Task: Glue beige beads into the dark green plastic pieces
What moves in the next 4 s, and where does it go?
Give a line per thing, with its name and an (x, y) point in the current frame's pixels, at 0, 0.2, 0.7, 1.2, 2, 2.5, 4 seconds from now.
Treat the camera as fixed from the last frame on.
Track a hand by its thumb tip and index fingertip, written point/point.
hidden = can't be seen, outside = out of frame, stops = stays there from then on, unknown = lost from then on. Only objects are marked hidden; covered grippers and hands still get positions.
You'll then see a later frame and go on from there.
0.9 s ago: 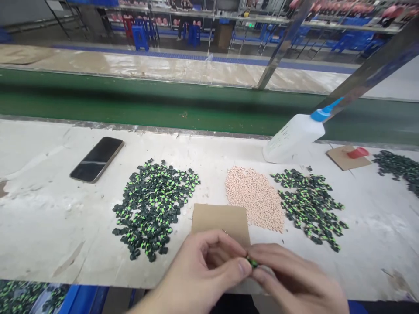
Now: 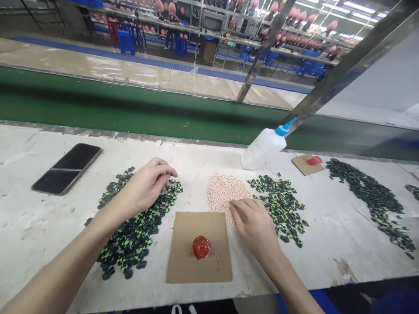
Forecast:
dark green plastic piece: hidden (168, 193) (166, 209) hidden hidden hidden (213, 284)
beige bead: hidden hidden hidden (242, 221) hidden hidden (223, 285)
left hand: (152, 172)/(159, 181) (149, 189)/(154, 198) (148, 211)/(156, 205) (185, 241)/(198, 242) (195, 247)/(205, 249) (195, 263)/(205, 257) (200, 283)/(199, 282)
right hand: (217, 204)/(210, 205) (219, 204)/(211, 207) (213, 201)/(206, 204) (226, 217)/(221, 219) (207, 251)/(205, 245) (208, 256)/(206, 260) (209, 283)/(209, 288)

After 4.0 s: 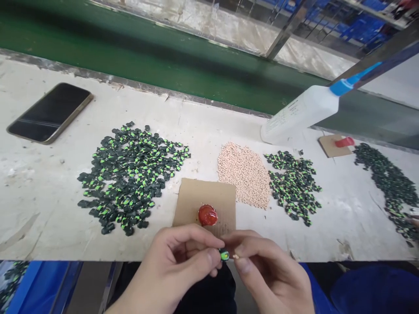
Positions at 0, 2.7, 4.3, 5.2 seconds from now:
dark green plastic piece: hidden hidden (198, 240) (208, 247)
beige bead: hidden (253, 260) (230, 239) (220, 223)
left hand: (208, 252)/(207, 252) (194, 252)/(226, 257) (173, 244)/(182, 240) (174, 228)/(184, 228)
right hand: (218, 252)/(219, 259) (232, 248)/(227, 226) (216, 236)/(212, 246) (211, 229)/(203, 229)

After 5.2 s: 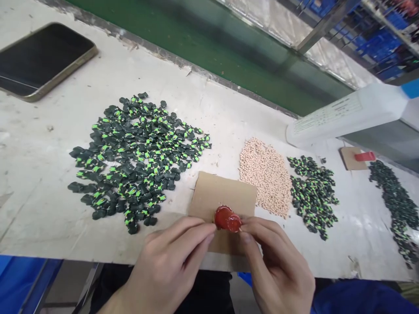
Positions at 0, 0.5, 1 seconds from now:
dark green plastic piece: (238, 262) (251, 270) (261, 288)
beige bead: (240, 229) (281, 271) (282, 296)
left hand: (188, 230)/(200, 232) (211, 258)/(238, 270) (231, 273)/(235, 275)
right hand: (226, 234)/(220, 234) (259, 265)/(253, 267) (266, 287)/(260, 288)

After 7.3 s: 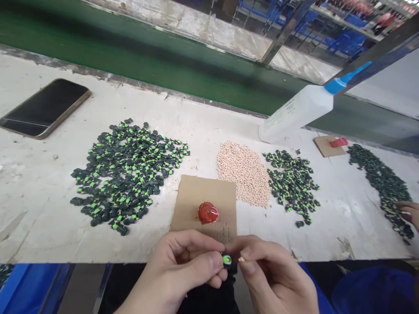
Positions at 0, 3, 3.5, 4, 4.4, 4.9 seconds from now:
dark green plastic piece: hidden hidden hidden (205, 243) (187, 220) (189, 222)
beige bead: hidden (258, 260) (245, 250) (235, 243) (220, 220) (223, 221)
right hand: (217, 255)/(222, 260) (238, 256)/(244, 257) unknown

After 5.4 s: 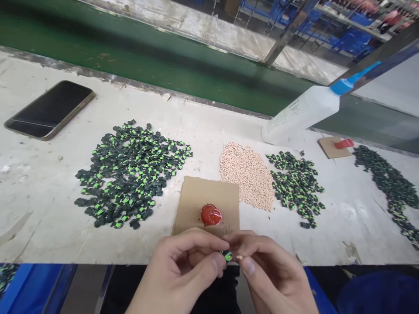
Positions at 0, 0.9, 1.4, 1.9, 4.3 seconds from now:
dark green plastic piece: (227, 256) (233, 266) hidden hidden hidden
left hand: (218, 258)/(213, 251) (229, 270)/(213, 262) unknown

